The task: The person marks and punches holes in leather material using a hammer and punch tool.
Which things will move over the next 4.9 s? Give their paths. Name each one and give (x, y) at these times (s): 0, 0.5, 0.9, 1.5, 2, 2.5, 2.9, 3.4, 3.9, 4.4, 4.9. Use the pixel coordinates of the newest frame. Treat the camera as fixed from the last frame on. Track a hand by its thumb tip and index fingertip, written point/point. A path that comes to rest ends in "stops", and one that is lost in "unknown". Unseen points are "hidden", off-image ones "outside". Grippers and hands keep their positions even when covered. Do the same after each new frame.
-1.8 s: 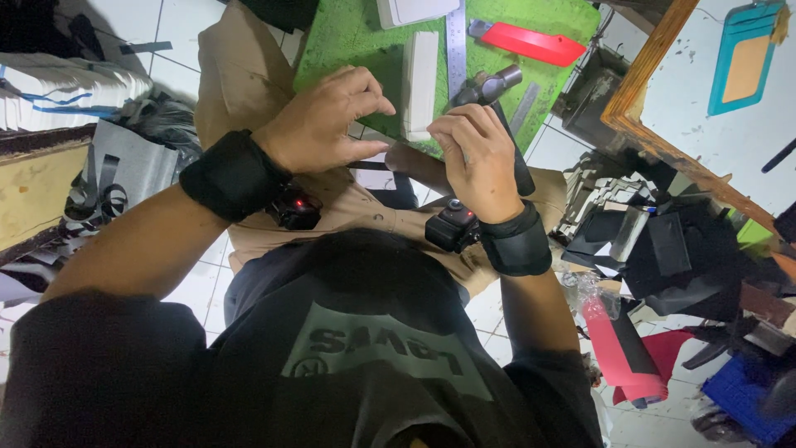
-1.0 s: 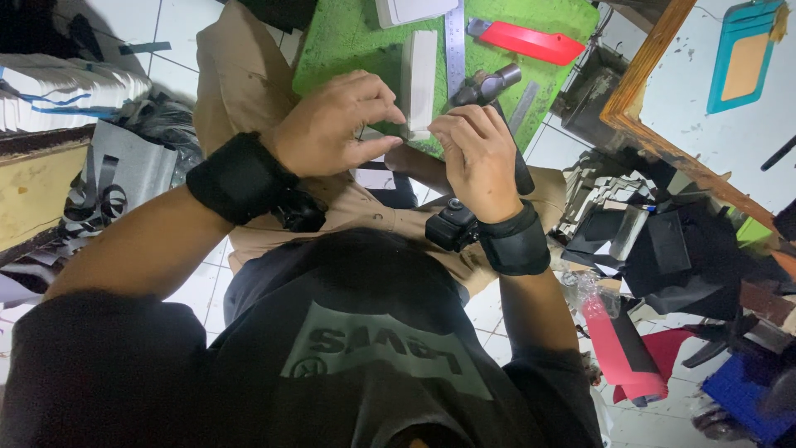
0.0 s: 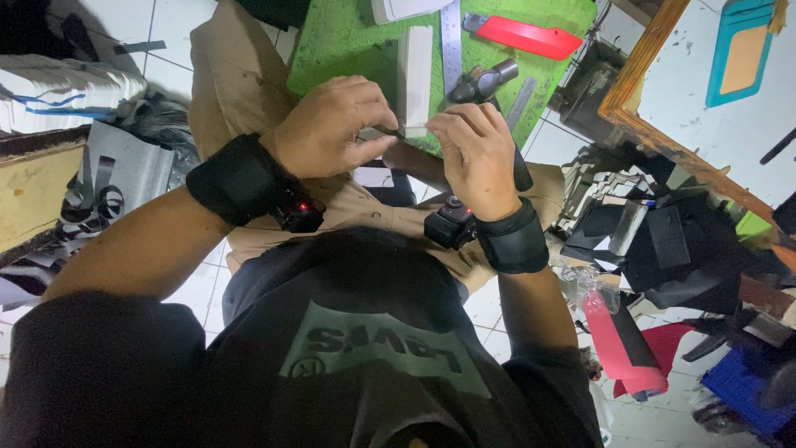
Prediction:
thin metal punch tool: (397, 131) (395, 130) (396, 131) (396, 131) (396, 131) (415, 128) hidden hidden hidden (415, 127) (419, 127)
left hand: (389, 144)/(388, 129) (391, 144)/(388, 126) (391, 144)/(389, 126) (391, 144)/(389, 126) (390, 143)/(389, 128) (407, 140)/(405, 126) (381, 117)/(387, 105) (376, 121)/(379, 112) (376, 123)/(380, 112) (402, 140)/(403, 122) (410, 134)/(410, 125)

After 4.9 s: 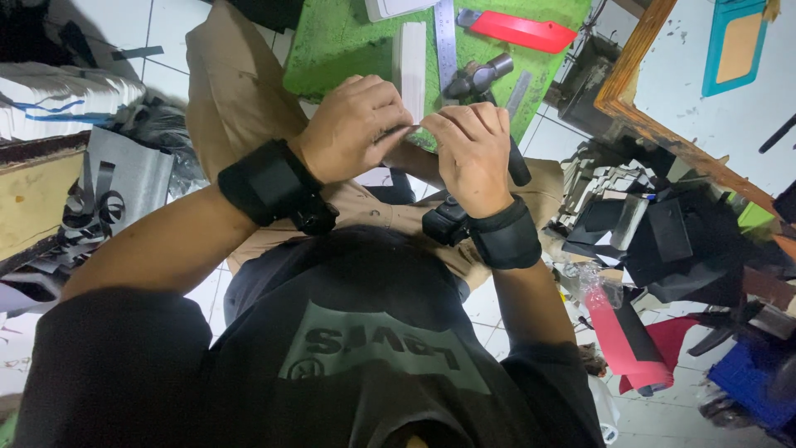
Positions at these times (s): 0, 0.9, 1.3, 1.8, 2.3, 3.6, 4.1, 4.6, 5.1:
ball-peen hammer with black handle: (486, 100) (486, 100) (487, 111) (485, 151) (466, 155) (461, 155) (472, 158) (458, 162) (505, 124)
left hand: (405, 133)/(405, 124) (407, 139)/(407, 132) (406, 138)/(404, 131) (408, 136)/(404, 129) (408, 137)/(399, 133) (410, 137)/(404, 134) (412, 135)/(405, 132) (406, 142)/(397, 139) (408, 139)/(406, 134)
right hand: (439, 134)/(425, 119) (457, 128)/(451, 116) (481, 131)/(495, 103) (485, 165)/(495, 127) (466, 172)/(472, 129) (467, 171)/(473, 124) (472, 177)/(479, 131) (463, 172)/(470, 125) (498, 144)/(508, 103)

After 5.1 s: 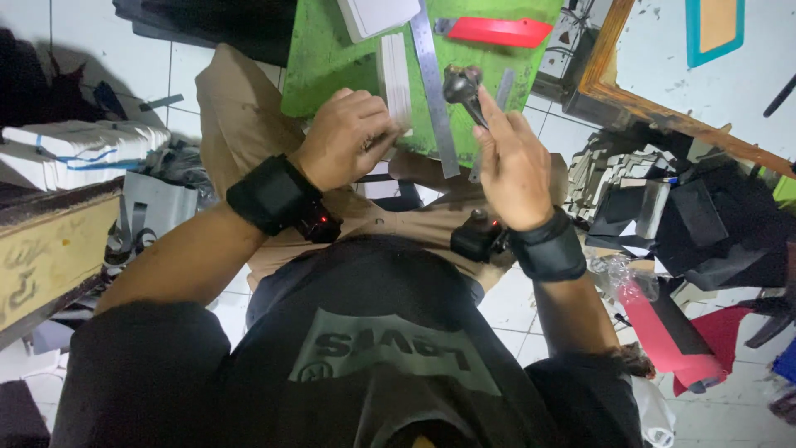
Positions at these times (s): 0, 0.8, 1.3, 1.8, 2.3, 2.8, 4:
ball-peen hammer with black handle: (476, 112) (435, 91) stops
thin metal punch tool: (400, 134) (398, 134) (393, 135) (400, 133) (400, 132) (400, 129) (422, 115)
left hand: (393, 140)/(391, 136) (387, 144)/(385, 135) (386, 142)/(385, 135) (383, 148)/(389, 129) (382, 152)/(391, 134) (389, 143)/(386, 124) (391, 149)/(398, 100)
right hand: (478, 133)/(481, 93) (414, 138)/(409, 121) (417, 136)/(406, 130) (419, 141)/(408, 133) (414, 142)/(407, 135) (418, 133)/(409, 129) (416, 128)/(402, 120)

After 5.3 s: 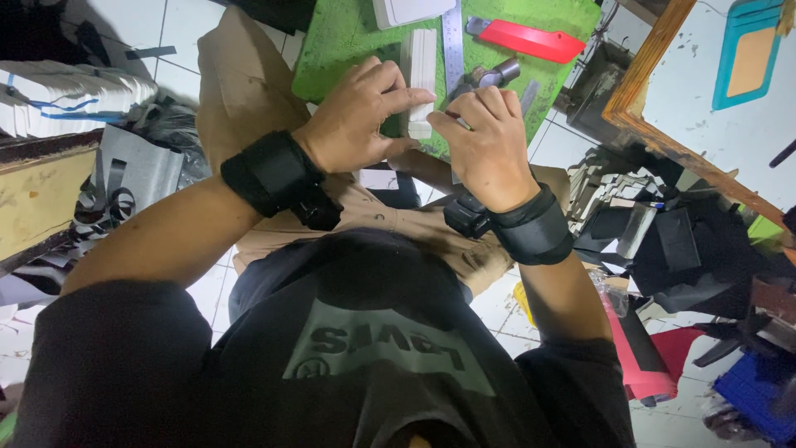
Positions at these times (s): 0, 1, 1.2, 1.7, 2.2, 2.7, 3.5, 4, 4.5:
ball-peen hammer with black handle: (489, 85) (489, 85) (489, 85) (489, 85) (489, 85) (489, 85) (501, 99) stops
thin metal punch tool: (453, 118) (453, 118) (453, 117) (454, 118) (454, 119) (427, 119) (416, 120) stops
left hand: (414, 144)/(431, 96) (412, 143)/(429, 95) (413, 143)/(430, 96) (413, 146)/(432, 93) (405, 126)/(406, 110) (415, 128)/(414, 117) stops
right hand: (450, 130)/(431, 117) (452, 131)/(430, 116) (451, 131)/(429, 115) (447, 134)/(430, 115) (450, 133)/(432, 115) (450, 134)/(433, 113) (480, 124)/(483, 100) (473, 128)/(480, 100) (472, 129)/(479, 100)

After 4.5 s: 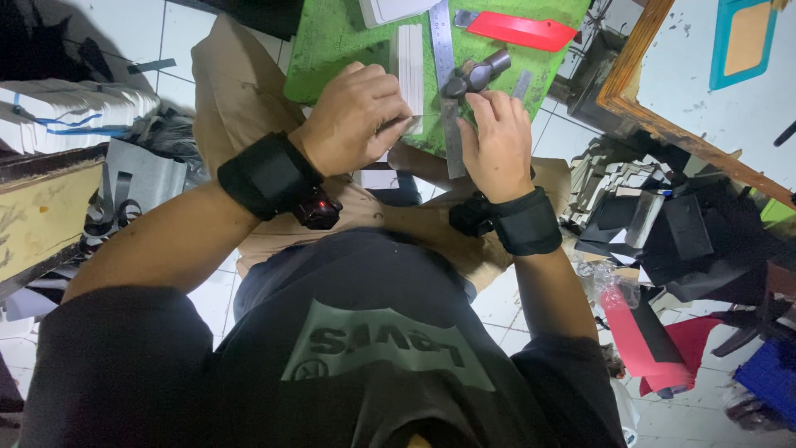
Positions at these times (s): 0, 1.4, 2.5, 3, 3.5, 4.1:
ball-peen hammer with black handle: (480, 95) (456, 136) (456, 137) (442, 138) (481, 121) (477, 107)
left hand: (407, 126)/(401, 120) (399, 129)/(391, 123) (402, 124)/(393, 122) (402, 128)/(389, 129) (408, 128)/(400, 125) (403, 153)/(400, 127)
right hand: (463, 124)/(468, 95) (453, 143)/(457, 99) (450, 144)/(457, 98) (447, 143)/(453, 98) (472, 126)/(480, 88) (474, 121)/(479, 86)

